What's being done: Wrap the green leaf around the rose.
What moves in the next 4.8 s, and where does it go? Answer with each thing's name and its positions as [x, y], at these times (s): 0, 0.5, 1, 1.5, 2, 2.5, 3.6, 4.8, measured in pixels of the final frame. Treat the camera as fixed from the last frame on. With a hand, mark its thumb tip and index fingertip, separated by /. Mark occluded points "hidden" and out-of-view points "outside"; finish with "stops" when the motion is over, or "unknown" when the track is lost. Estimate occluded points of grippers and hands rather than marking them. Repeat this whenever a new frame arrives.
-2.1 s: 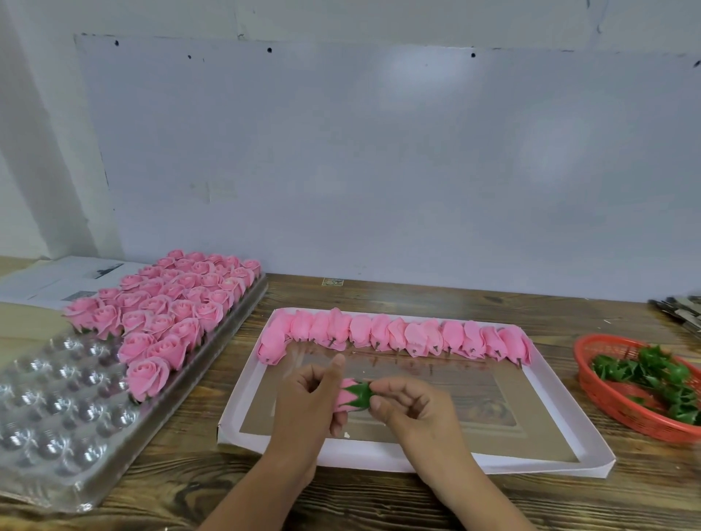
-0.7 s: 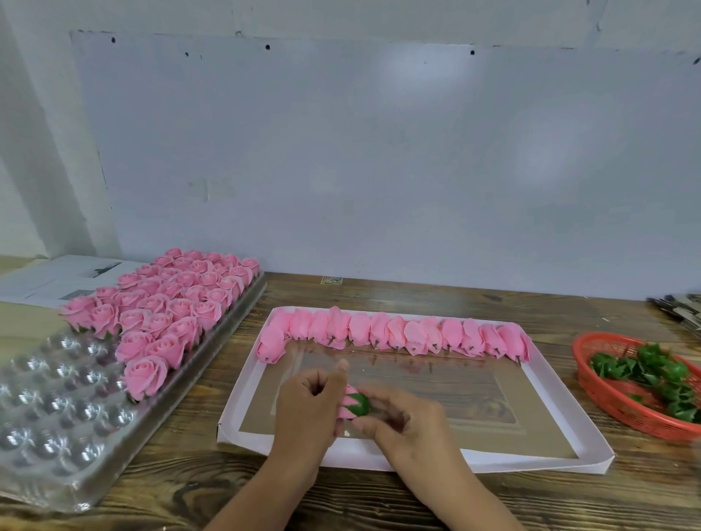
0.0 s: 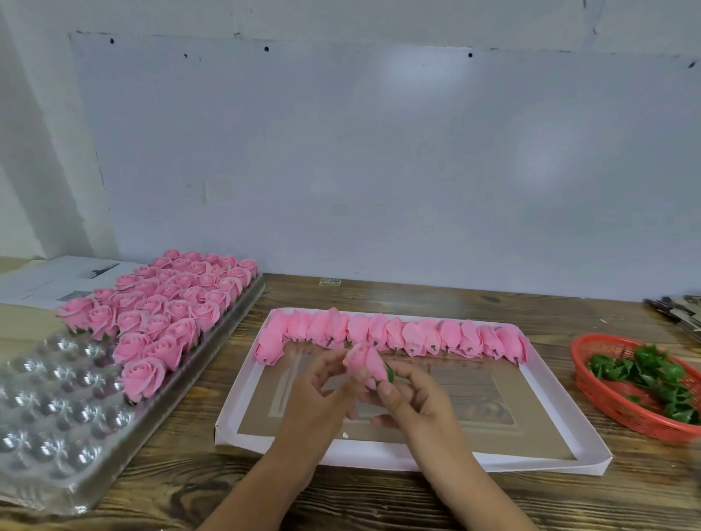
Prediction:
pink foam rose: [366, 365] [387, 375] [392, 399] [396, 394] [375, 411] [376, 424] [383, 405] [367, 403]
green leaf calyx: [389, 373] [393, 387] [398, 402] [403, 418] hidden hidden [398, 427] hidden
left hand: [369, 368]/[364, 355] [390, 400]/[381, 374] [395, 421]/[376, 405] [392, 389]/[382, 365] [409, 419]/[408, 393] [394, 395]/[401, 397] [371, 369]/[399, 375] [388, 388]/[394, 383]
right hand: [377, 387]/[373, 369] [363, 404]/[355, 379] [361, 422]/[363, 411] [365, 403]/[368, 401] [349, 423]/[341, 418] [339, 437]/[329, 406] [349, 416]/[349, 391] [348, 428]/[339, 387]

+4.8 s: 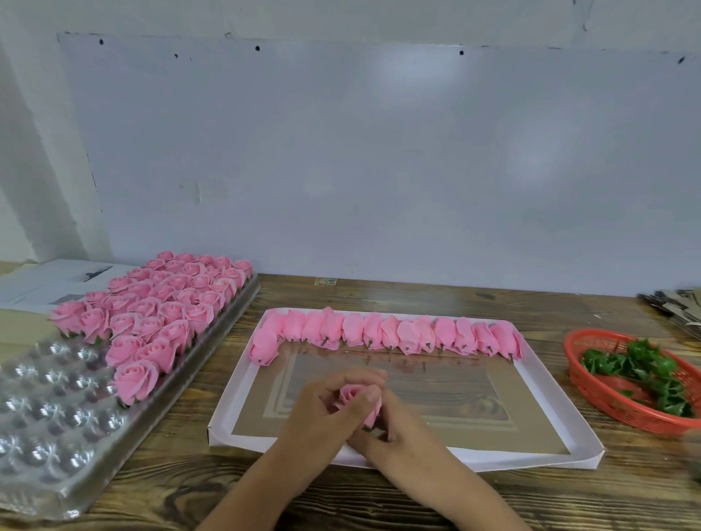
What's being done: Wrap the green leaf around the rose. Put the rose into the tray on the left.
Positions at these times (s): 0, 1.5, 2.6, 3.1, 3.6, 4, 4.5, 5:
pink foam rose: [360, 402] [374, 379] [364, 373] [301, 348] [37, 318] [82, 337] [96, 343] [95, 344]
left hand: [380, 386]/[387, 381] [389, 404]/[378, 359] [380, 400]/[363, 362] [326, 377]/[319, 343] [65, 334]/[57, 330] [101, 363]/[84, 347] [115, 366]/[95, 357] [118, 358]/[109, 355]
right hand: [341, 426]/[333, 386] [362, 404]/[357, 371] [358, 405]/[360, 382] [372, 400]/[373, 364] [380, 396]/[374, 363] stops

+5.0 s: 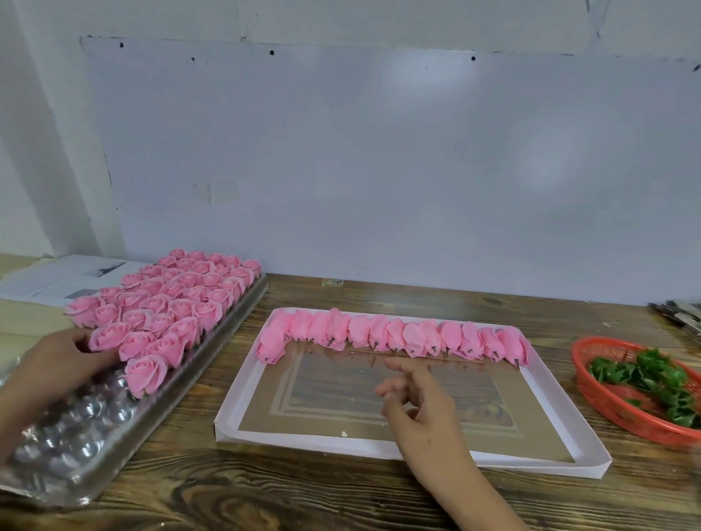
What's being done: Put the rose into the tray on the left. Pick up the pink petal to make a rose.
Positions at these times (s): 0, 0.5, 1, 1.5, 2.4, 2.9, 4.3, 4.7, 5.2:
pink foam rose: [512, 345] [512, 345] [512, 345] [512, 345] [512, 345] [512, 345] [501, 351] [501, 355] [490, 344]
left hand: [130, 352]/[121, 349] [118, 364]/[105, 349] [121, 366]/[107, 334] [125, 365]/[106, 338] [363, 412]/[334, 441] [355, 407]/[325, 447] [351, 409]/[324, 450] [351, 409]/[325, 449] [352, 408]/[333, 439]
right hand: [389, 398]/[379, 366] [388, 397]/[379, 367] [389, 398]/[378, 368] [388, 397]/[379, 367] [385, 398]/[374, 369] [498, 368]/[498, 356] [511, 370]/[516, 357] [498, 371]/[512, 364] [487, 357]/[485, 349]

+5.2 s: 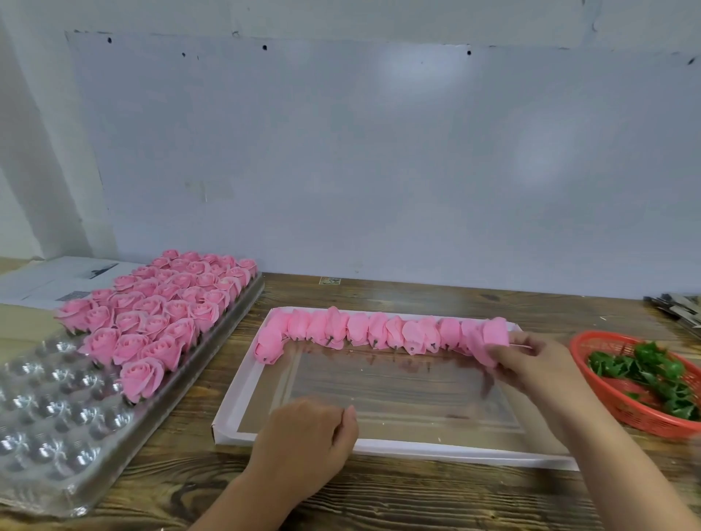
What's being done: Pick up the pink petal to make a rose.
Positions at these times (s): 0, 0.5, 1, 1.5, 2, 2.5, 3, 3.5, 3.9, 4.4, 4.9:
pink foam rose: [492, 340] [420, 353] [418, 410] [422, 432] [403, 395] [395, 393] [402, 393] [377, 386] [367, 382] [363, 386] [362, 400]
left hand: [353, 408]/[333, 439] [410, 372]/[407, 371] [423, 448]/[412, 351] [427, 458]/[437, 416] [411, 410]/[403, 380] [403, 403]/[400, 374] [401, 389]/[401, 376] [425, 412]/[420, 378] [395, 371]/[409, 384] [390, 366]/[406, 376] [379, 356]/[399, 385]
right hand: [487, 354]/[485, 345] [415, 374]/[404, 353] [423, 433]/[388, 373] [421, 443]/[386, 399] [406, 430]/[397, 378] [404, 405]/[399, 382] [392, 410]/[394, 374] [387, 414]/[355, 392] [367, 414]/[356, 406] [361, 414]/[363, 384] [357, 407]/[353, 416]

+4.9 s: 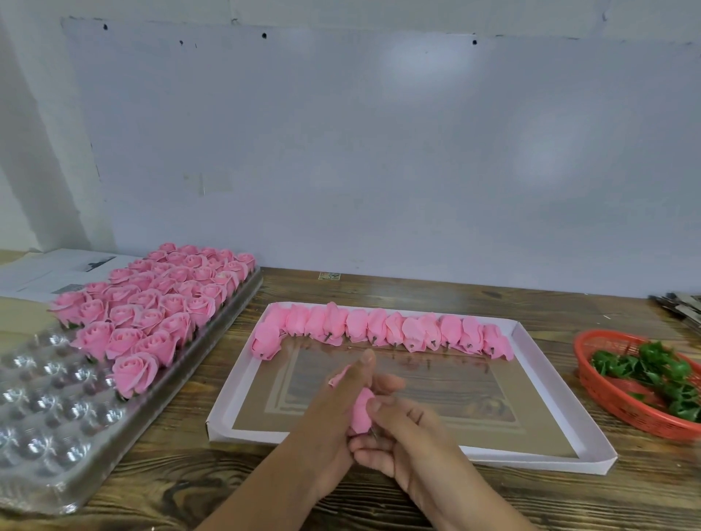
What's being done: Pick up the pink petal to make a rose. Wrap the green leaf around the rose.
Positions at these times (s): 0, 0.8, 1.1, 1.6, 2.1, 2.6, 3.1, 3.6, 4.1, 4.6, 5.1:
pink foam rose: [357, 401] [362, 400] [373, 403] [379, 406] [375, 403] [363, 388] [363, 389] [361, 386] [359, 386] [350, 379] [352, 382]
green leaf calyx: hidden hidden hidden hidden hidden hidden hidden hidden [588, 332] [412, 359] [374, 380]
left hand: [377, 354]/[398, 383] [367, 349]/[375, 389] [376, 352]/[385, 384] [381, 372]/[380, 391] [364, 364]/[367, 396] [340, 354]/[355, 386] [343, 354]/[357, 389] [340, 354]/[355, 387] [341, 353]/[358, 384] [333, 354]/[349, 379] [333, 357]/[352, 385]
right hand: [355, 405]/[350, 414] [354, 415]/[354, 396] [366, 404]/[356, 398] [381, 397]/[381, 422] [381, 386]/[363, 426] [610, 357]/[606, 361] [636, 369]/[623, 371] [622, 355]/[630, 359] [592, 303]/[568, 340] [415, 337]/[389, 358] [382, 363]/[365, 361]

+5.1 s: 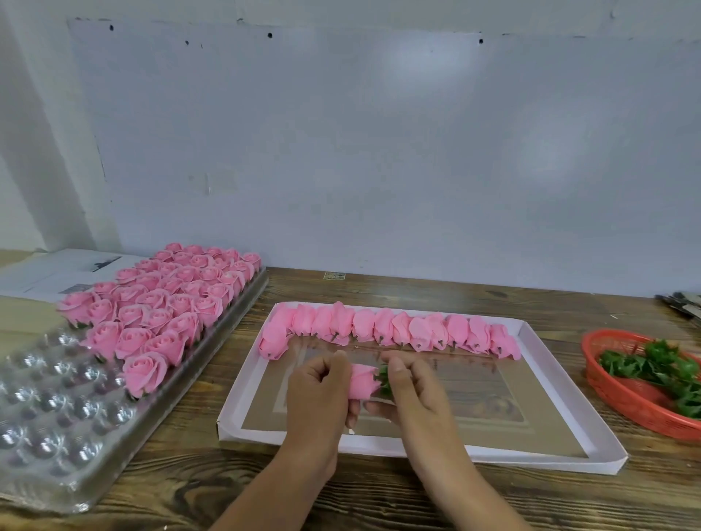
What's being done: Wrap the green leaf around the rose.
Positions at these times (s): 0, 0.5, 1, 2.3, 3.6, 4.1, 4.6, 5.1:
green leaf calyx: [384, 380] [379, 378] [372, 380] [372, 379] [371, 382] [388, 366] [375, 377] [368, 381]
left hand: [342, 357]/[362, 385] [346, 357]/[366, 382] [344, 364]/[359, 384] [347, 366]/[358, 382] stops
right hand: [392, 363]/[375, 361] [366, 389]/[367, 352] [366, 391]/[360, 354] [365, 392]/[360, 354] [360, 393]/[355, 358] [382, 378]/[392, 358] [373, 395]/[377, 363] [366, 393]/[365, 364]

